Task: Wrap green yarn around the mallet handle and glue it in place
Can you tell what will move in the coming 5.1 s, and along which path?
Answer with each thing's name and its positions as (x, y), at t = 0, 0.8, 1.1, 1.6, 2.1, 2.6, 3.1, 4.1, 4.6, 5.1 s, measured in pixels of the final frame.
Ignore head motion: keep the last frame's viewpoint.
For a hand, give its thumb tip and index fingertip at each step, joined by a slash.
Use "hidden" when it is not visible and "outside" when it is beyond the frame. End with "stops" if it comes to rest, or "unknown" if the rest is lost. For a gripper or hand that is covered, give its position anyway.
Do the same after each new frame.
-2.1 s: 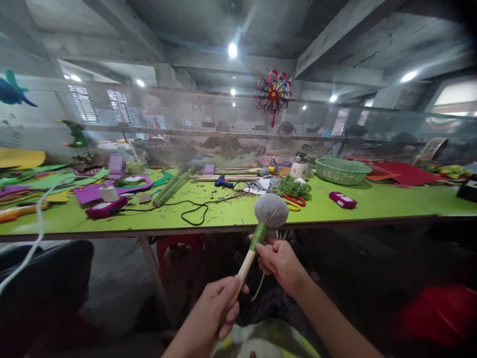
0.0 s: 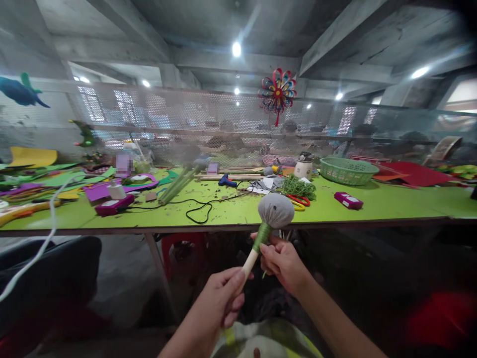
wooden mallet with grey cloth head: (259, 245) (259, 245) (261, 248) (263, 252) (262, 248) (261, 249) (258, 252) (240, 244) (233, 243) (236, 245)
green yarn strand: (262, 237) (262, 238) (263, 241) (266, 244) (265, 242) (264, 243) (261, 246) (241, 241) (235, 239) (237, 240)
left hand: (246, 270)/(253, 277) (248, 268)/(253, 277) (245, 270)/(257, 289) (247, 272)/(259, 299) (247, 271)/(258, 285) (248, 270)/(259, 277) (249, 263)/(259, 277) (240, 251)/(243, 246) (230, 253)/(231, 238) (233, 250)/(234, 245)
right hand: (262, 245)/(253, 238) (260, 248)/(253, 239) (260, 253)/(254, 242) (264, 259)/(256, 250) (261, 255)/(255, 248) (260, 257)/(253, 251) (258, 257)/(250, 251) (253, 257)/(252, 254) (226, 262)/(230, 263) (241, 256)/(244, 261)

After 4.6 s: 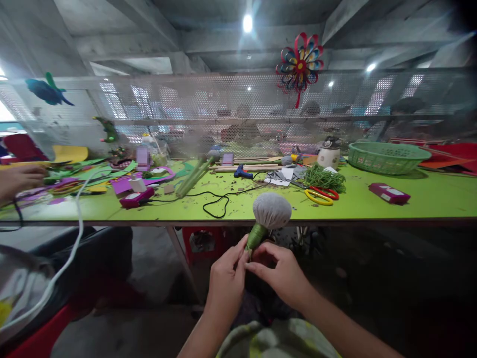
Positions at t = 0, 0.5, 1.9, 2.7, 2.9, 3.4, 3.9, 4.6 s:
left hand: (251, 253)/(251, 237) (254, 251)/(254, 242) (262, 256)/(262, 261) (260, 249)/(258, 260) (257, 248)/(255, 254) (255, 251)/(255, 265) (261, 256)/(260, 260) (256, 256)/(259, 258)
right hand: (248, 263)/(251, 263) (264, 258)/(268, 265) (267, 260)/(273, 266) (262, 254)/(263, 263) (259, 253)/(260, 263) (258, 256)/(257, 266) (262, 257)/(263, 270) (263, 260)/(260, 267)

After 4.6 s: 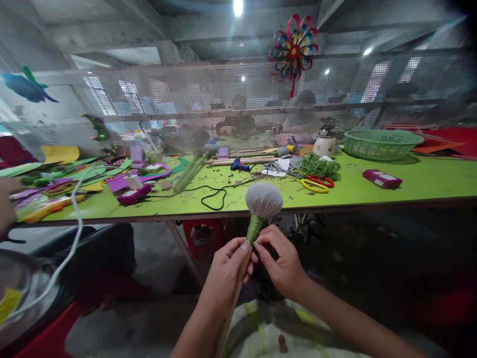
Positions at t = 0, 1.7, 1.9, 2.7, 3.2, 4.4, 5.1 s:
wooden mallet with grey cloth head: (253, 235) hidden hidden (224, 200) (232, 202) stops
green yarn strand: (254, 229) hidden hidden (224, 196) (232, 198) stops
blue hot glue gun: (239, 166) (232, 163) (233, 162) (256, 200) (264, 211) (265, 216) (265, 216)
right hand: (260, 246)/(257, 252) (235, 167)/(237, 164) (235, 164)/(237, 161) (264, 222)/(258, 214) (267, 231)/(259, 224) (269, 235)/(265, 222) unknown

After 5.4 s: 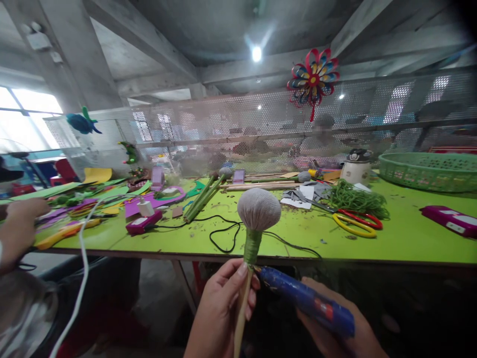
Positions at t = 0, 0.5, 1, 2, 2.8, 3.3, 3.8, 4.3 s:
wooden mallet with grey cloth head: (252, 251) (252, 251) (252, 250) (214, 244) (231, 242) (255, 258) (265, 264) (265, 265)
green yarn strand: (253, 246) (253, 246) (253, 245) (215, 238) (231, 239) (256, 252) (266, 259) (266, 260)
blue hot glue gun: (306, 299) (305, 299) (306, 298) (289, 204) (261, 190) (266, 192) stops
left hand: (250, 266)/(254, 270) (249, 264)/(254, 269) (249, 264)/(254, 269) (217, 260)/(216, 262) (230, 250)/(231, 256) (255, 270)/(257, 269) (264, 273)/(267, 274) (263, 275)/(268, 277)

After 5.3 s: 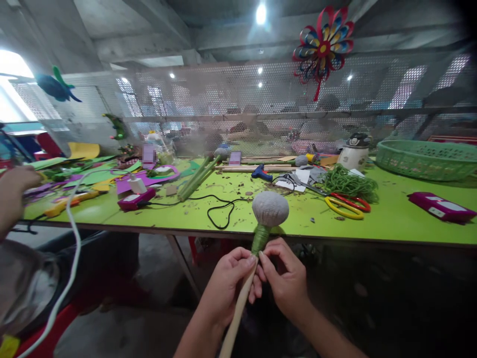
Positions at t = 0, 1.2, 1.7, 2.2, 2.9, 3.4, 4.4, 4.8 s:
wooden mallet with grey cloth head: (259, 245) (239, 243) (231, 244) (217, 231) (214, 208) (205, 203) (214, 203) (213, 204)
green yarn strand: (260, 240) (241, 237) (232, 238) (218, 227) (215, 205) (205, 199) (214, 200) (213, 201)
blue hot glue gun: (261, 174) (261, 174) (261, 174) (261, 174) (257, 168) (256, 178) (251, 207) (255, 208)
left hand: (258, 257)/(255, 264) (239, 257)/(239, 264) (234, 257)/(232, 266) (222, 244)/(221, 249) (215, 218)/(217, 221) (212, 213)/(215, 220) (219, 216)/(220, 224) (217, 216)/(220, 223)

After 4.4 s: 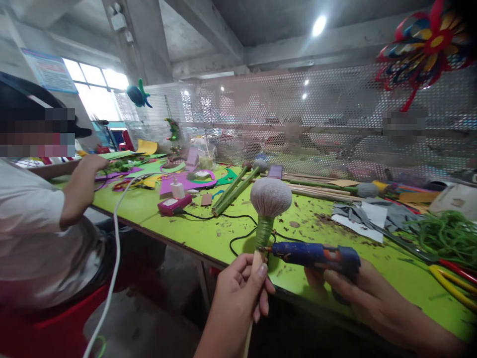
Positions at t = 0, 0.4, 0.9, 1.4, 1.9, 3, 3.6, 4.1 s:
blue hot glue gun: (317, 259) (320, 260) (313, 259) (325, 260) (325, 264) (330, 266) (326, 266) (326, 266)
left hand: (271, 264)/(268, 273) (266, 262)/(268, 272) (266, 261)/(271, 269) (264, 266)/(270, 274) (265, 268)/(272, 281) (263, 268)/(269, 281) stops
right hand: (319, 270)/(327, 297) (322, 276)/(330, 299) (316, 273)/(317, 294) (325, 270)/(332, 302) (328, 277)/(332, 306) (333, 279)/(338, 307) (328, 278)/(336, 308) (323, 275)/(333, 306)

